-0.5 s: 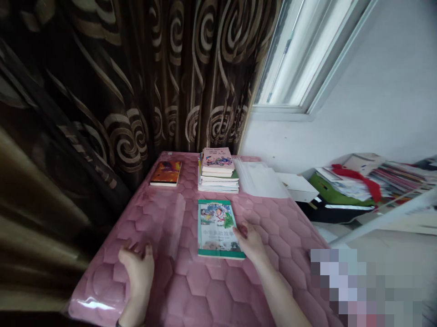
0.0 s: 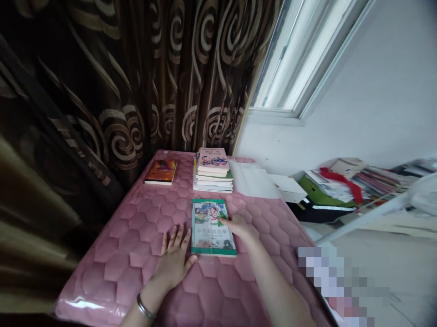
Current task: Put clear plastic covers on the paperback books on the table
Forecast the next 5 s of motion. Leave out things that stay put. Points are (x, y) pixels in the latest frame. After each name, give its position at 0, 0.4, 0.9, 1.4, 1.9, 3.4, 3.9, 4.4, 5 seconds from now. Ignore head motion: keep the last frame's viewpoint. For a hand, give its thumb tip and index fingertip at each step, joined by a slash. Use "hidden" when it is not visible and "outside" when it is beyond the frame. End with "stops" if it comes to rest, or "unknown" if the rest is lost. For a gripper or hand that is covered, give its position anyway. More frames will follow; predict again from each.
green illustrated paperback book: (212, 226) (228, 223) (268, 217) (229, 228) (222, 231) (221, 233) (221, 233) (222, 231) (212, 250)
clear plastic book cover: (164, 227) (180, 224) (200, 226) (198, 227) (195, 230) (194, 233) (193, 233) (195, 231) (204, 233)
left hand: (194, 254)/(191, 230) (192, 251)/(192, 231) (223, 252)/(224, 234) (203, 259)/(201, 232) (200, 260)/(200, 236) (201, 263)/(205, 248) (206, 260)/(206, 240) (208, 257)/(207, 242) (203, 237)/(203, 225)
right hand: (220, 219)/(224, 223) (235, 214)/(235, 214) (280, 215)/(280, 211) (238, 220)/(235, 219) (231, 223)/(229, 221) (234, 224)/(232, 221) (233, 225)/(233, 223) (231, 218)/(231, 221) (224, 267)/(222, 272)

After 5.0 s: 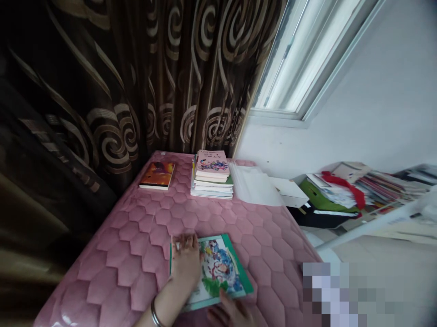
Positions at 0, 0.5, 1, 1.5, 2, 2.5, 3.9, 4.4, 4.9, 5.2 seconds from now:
green illustrated paperback book: (208, 269) (200, 271) (200, 270) (199, 271) (199, 270) (204, 265) (203, 262) stops
left hand: (199, 250)/(199, 237) (197, 251)/(198, 235) (197, 250)/(198, 235) (168, 221)/(172, 221) (171, 224)/(176, 224) (175, 220)/(175, 220) (183, 221)/(180, 210) (182, 219)/(179, 210) (181, 218)/(178, 211) (182, 218)/(180, 214)
right hand: (221, 288)/(219, 292) (236, 298)/(232, 295) (205, 301)/(199, 270) (201, 314)/(193, 294) (217, 278)/(203, 275) (196, 239)/(197, 225) (214, 230)/(218, 216) (220, 224)/(221, 223) (222, 225)/(224, 216) (221, 225)/(225, 219)

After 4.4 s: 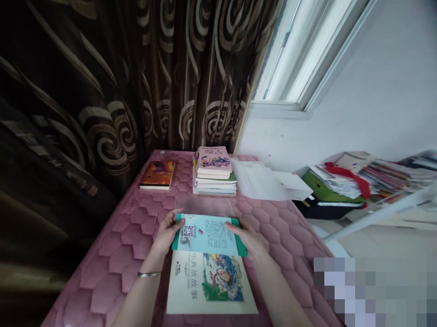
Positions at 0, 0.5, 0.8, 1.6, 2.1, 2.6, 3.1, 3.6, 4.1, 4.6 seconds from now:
left hand: (185, 220)/(182, 211) (185, 219)/(181, 211) (185, 218)/(183, 214) (185, 221)/(182, 214) (187, 221)/(182, 213) (187, 220)/(184, 214) (187, 221)/(183, 216) (187, 219)/(184, 217) (185, 218)/(184, 219) (188, 222)/(184, 221)

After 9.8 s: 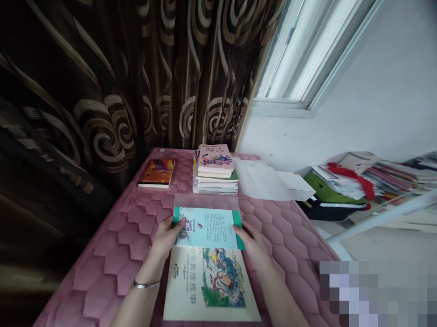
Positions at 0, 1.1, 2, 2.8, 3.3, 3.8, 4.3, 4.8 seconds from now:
green illustrated paperback book: (210, 259) (209, 257) (209, 254) (209, 253) (209, 251) (208, 250) (208, 249) (207, 244)
left hand: (187, 220)/(186, 221) (184, 216)/(183, 222) (187, 221)/(185, 219) (186, 222)/(186, 221) (184, 220)/(184, 221) (183, 220)/(183, 222) (187, 233)/(185, 221) (184, 226)/(185, 217)
right hand: (232, 224)/(229, 226) (233, 221)/(229, 225) (233, 222)/(232, 230) (233, 223)/(232, 231) (232, 222)/(231, 229) (233, 223)/(231, 230) (228, 224)/(226, 221) (226, 220)/(224, 218)

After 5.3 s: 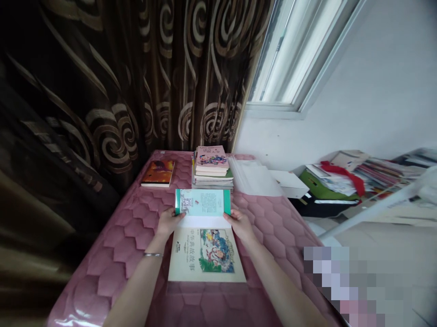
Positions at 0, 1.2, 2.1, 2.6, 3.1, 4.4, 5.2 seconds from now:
green illustrated paperback book: (205, 234) (205, 231) (199, 244) (197, 246) (201, 246) (218, 246) (222, 243)
clear plastic book cover: (205, 234) (206, 234) (201, 245) (199, 247) (202, 247) (217, 244) (222, 243)
left hand: (187, 214)/(183, 213) (183, 221)/(178, 216) (184, 268)/(176, 259) (175, 266)/(176, 249) (156, 243)/(153, 242) (215, 283)/(230, 252) (204, 219)/(203, 223)
right hand: (223, 214)/(223, 215) (216, 203)/(214, 200) (183, 241)/(182, 225) (186, 257)/(179, 238) (181, 258)/(181, 237) (219, 217)/(215, 217) (232, 219)/(228, 214)

